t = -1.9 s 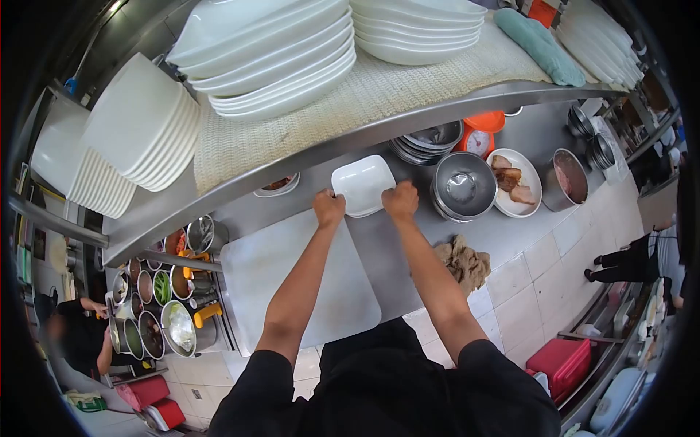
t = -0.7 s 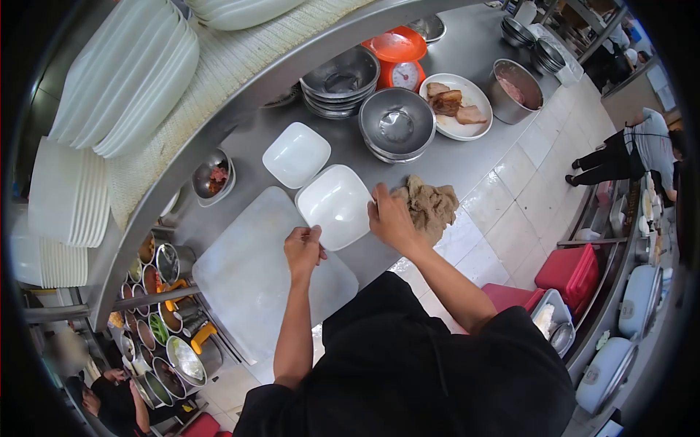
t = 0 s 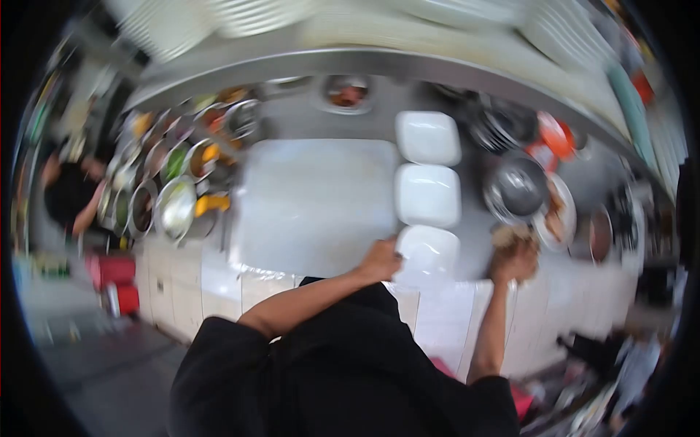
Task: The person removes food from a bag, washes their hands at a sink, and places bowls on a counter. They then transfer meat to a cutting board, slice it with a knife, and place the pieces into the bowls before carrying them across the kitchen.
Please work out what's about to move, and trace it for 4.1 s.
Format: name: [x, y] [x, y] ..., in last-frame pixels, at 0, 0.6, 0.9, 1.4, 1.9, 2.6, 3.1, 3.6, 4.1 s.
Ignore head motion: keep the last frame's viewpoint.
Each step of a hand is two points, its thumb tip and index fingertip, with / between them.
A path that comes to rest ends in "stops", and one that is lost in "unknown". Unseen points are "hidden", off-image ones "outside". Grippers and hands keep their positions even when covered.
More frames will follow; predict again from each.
steel colander: hidden [148, 112] [148, 112] [153, 109] [146, 104] [142, 190] [243, 203] [200, 147] [125, 144]
fried pork belly block: hidden hidden hidden [151, 117] [144, 112] [142, 222] [256, 214] [250, 163] [250, 163]
fried pork belly block: hidden [150, 105] [150, 105] [155, 101] [150, 95] [161, 184] [273, 181] [303, 178] [303, 178]
fried pork belly block: hidden [141, 122] [141, 122] [149, 120] [143, 114] [139, 215] [268, 229] [284, 222] [288, 218]
left hand: [397, 251]/[400, 242] [212, 169]/[215, 169] [120, 133]/[123, 134] [136, 125]/[140, 124] [126, 120]/[128, 120] [117, 198]/[120, 187] [212, 199]/[209, 200] [177, 172]/[168, 172] [111, 169]/[113, 166]
right hand: [511, 243]/[519, 234] [372, 226]/[382, 220] [204, 190]/[205, 178] [157, 106]/[169, 102] [162, 95]/[165, 97] [159, 164]/[165, 166] [245, 237]/[288, 205] [279, 232]/[307, 208] [272, 225]/[306, 203]

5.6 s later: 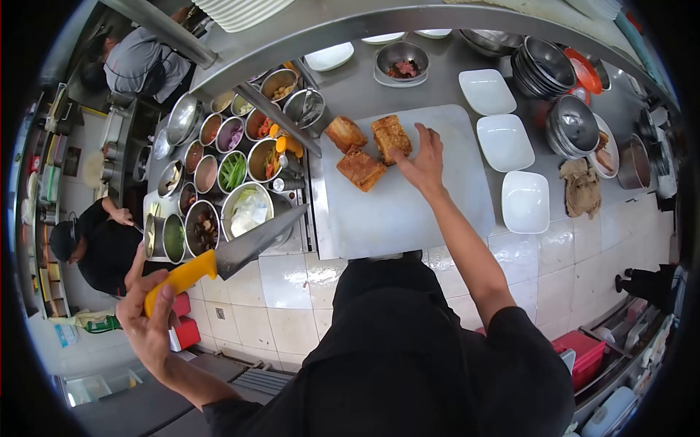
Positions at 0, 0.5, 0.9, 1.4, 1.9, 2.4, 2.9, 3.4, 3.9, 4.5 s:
fried pork belly block: [390, 138] [392, 139] [392, 139] [392, 139] [392, 139] [392, 137] [411, 187] stops
fried pork belly block: [361, 168] [351, 167] [349, 188] [382, 202] [350, 185] [344, 179] stops
yellow-handled knife: [227, 258] [303, 283] [319, 274] [321, 255] [304, 245] [319, 240] [381, 236] [383, 240] [396, 235] [400, 227]
left hand: [166, 286]/[163, 278] [282, 320]/[281, 314] [304, 314]/[303, 317] [297, 296]/[298, 311] [286, 278]/[296, 302] [300, 288]/[308, 313] [341, 284]/[341, 309] [348, 286]/[349, 311] [358, 286]/[353, 310] [369, 270]/[361, 300]
right hand: [394, 151]/[416, 121] [354, 184]/[362, 148] [347, 193]/[358, 169] [379, 220]/[396, 190] [341, 200]/[364, 177] [387, 153]/[408, 130] [419, 206]/[434, 178] [422, 202]/[424, 188] [421, 206]/[428, 191] [423, 204]/[436, 179]

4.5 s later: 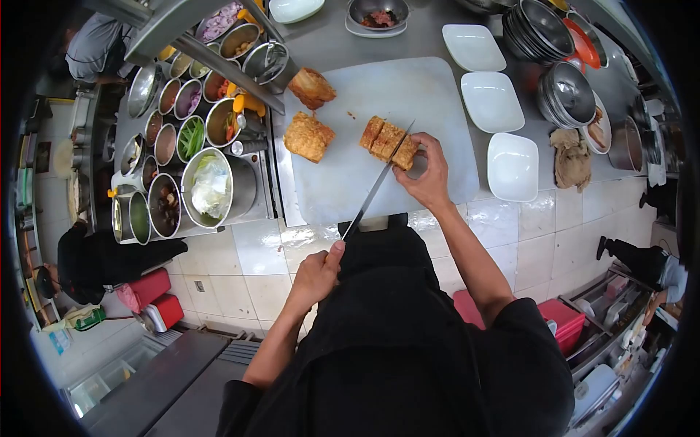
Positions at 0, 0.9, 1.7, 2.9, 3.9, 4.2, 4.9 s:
yellow-handled knife: [373, 189] [382, 177] [379, 192] [341, 185] [385, 159] [374, 173] [392, 151]
left hand: [338, 239]/[332, 272] [349, 224]/[340, 258] [353, 228]/[341, 254] [303, 239]/[306, 275] [347, 200]/[335, 229] [335, 214]/[323, 243] [363, 186]/[348, 208]
right hand: [399, 164]/[414, 136] [404, 160]/[415, 134] [368, 90]/[364, 65] [393, 187]/[401, 171] [390, 163]/[407, 136] stops

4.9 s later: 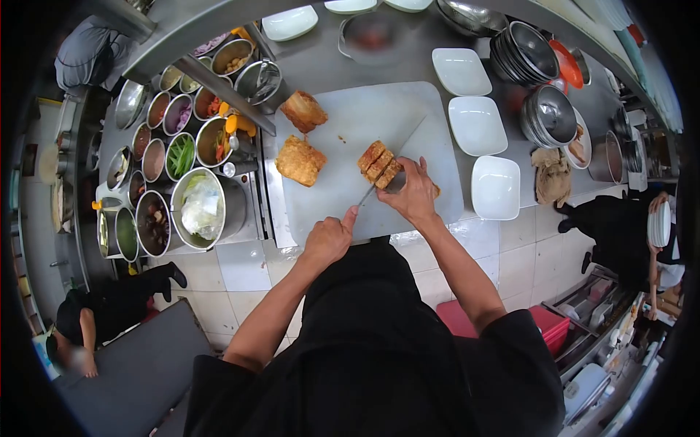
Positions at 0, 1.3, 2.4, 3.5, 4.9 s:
fried pork belly block: [378, 164] [378, 166] [372, 162] [343, 130] [352, 136]
yellow-handled knife: [382, 175] [353, 194] [361, 187] [298, 199] [365, 216]
left hand: [354, 210]/[338, 230] [314, 234]/[300, 264] [334, 235]/[321, 244] [276, 264]/[284, 293] [326, 260]/[316, 285]
right hand: [381, 188]/[397, 159] [375, 179]/[391, 153] [376, 184]/[394, 153] [344, 136]/[364, 101] [428, 202]/[441, 200]

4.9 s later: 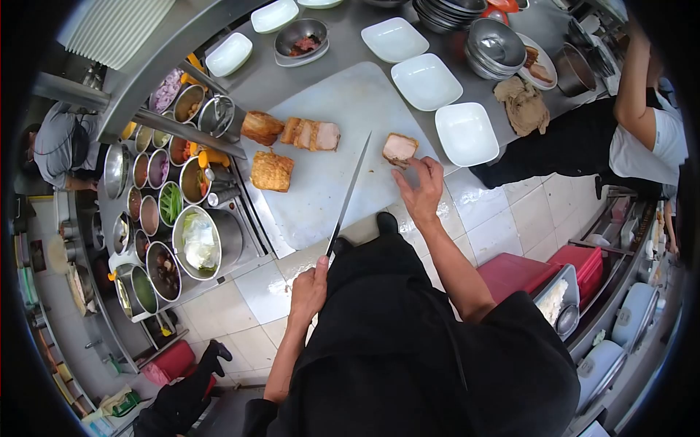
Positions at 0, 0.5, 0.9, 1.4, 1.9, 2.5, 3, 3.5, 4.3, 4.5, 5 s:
yellow-handled knife: [347, 202] [359, 204] [355, 212] [355, 213] [352, 218] [364, 210] [373, 199] [374, 196] [305, 238] [319, 224] [358, 183]
cut end piece of pork belly: [399, 149] [403, 147] [400, 148] [394, 145] [387, 157] [389, 158] [389, 156] [385, 156] [386, 157] [387, 157] [367, 163]
small pork bone scrap: hidden hidden hidden hidden hidden [404, 172] [404, 172] [424, 173] [203, 247] stops
left hand: [321, 255]/[322, 283] [331, 249]/[326, 278] [323, 254]/[319, 278] [325, 254]/[316, 277] [322, 252]/[310, 278] [334, 246]/[313, 275] [339, 238]/[319, 259] [348, 221]/[330, 248] [296, 297]/[312, 317] [303, 285]/[317, 309] [335, 238]/[335, 267]
right hand: [400, 169]/[411, 162] [397, 166]/[404, 162] [403, 169]/[407, 160] [402, 168]/[404, 162] [413, 167]/[407, 160] [414, 170]/[409, 163] [409, 171]/[407, 165] [421, 175]/[421, 170] [336, 156]/[299, 139] [407, 159]/[378, 139] [371, 175]/[378, 146]

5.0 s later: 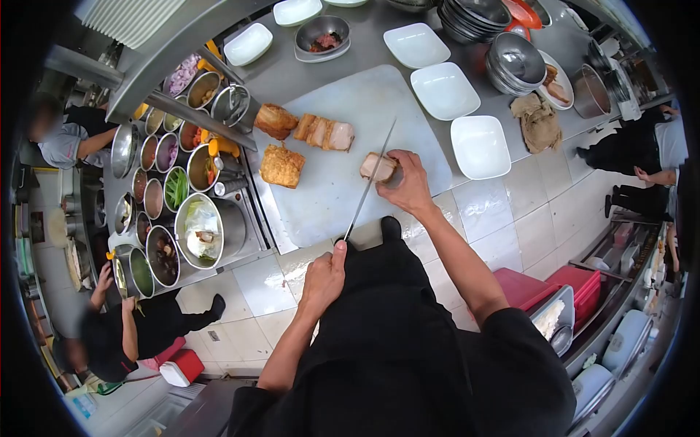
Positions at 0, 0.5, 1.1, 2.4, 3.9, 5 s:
yellow-handled knife: [367, 187] [369, 183] [367, 173] [373, 177] [347, 200] [313, 200]
cut end piece of pork belly: [378, 167] [378, 166] [377, 164] [377, 165] [373, 165] [392, 98]
left hand: [340, 240]/[336, 268] [341, 232]/[334, 261] [338, 225]/[331, 256] [341, 222]/[332, 253] [315, 246]/[310, 276] [294, 265]/[308, 298]
right hand: [381, 180]/[391, 152] [382, 177]/[386, 156] [385, 177]/[396, 150] [387, 177]/[396, 152] [372, 171]/[376, 152] [385, 103]/[389, 84]

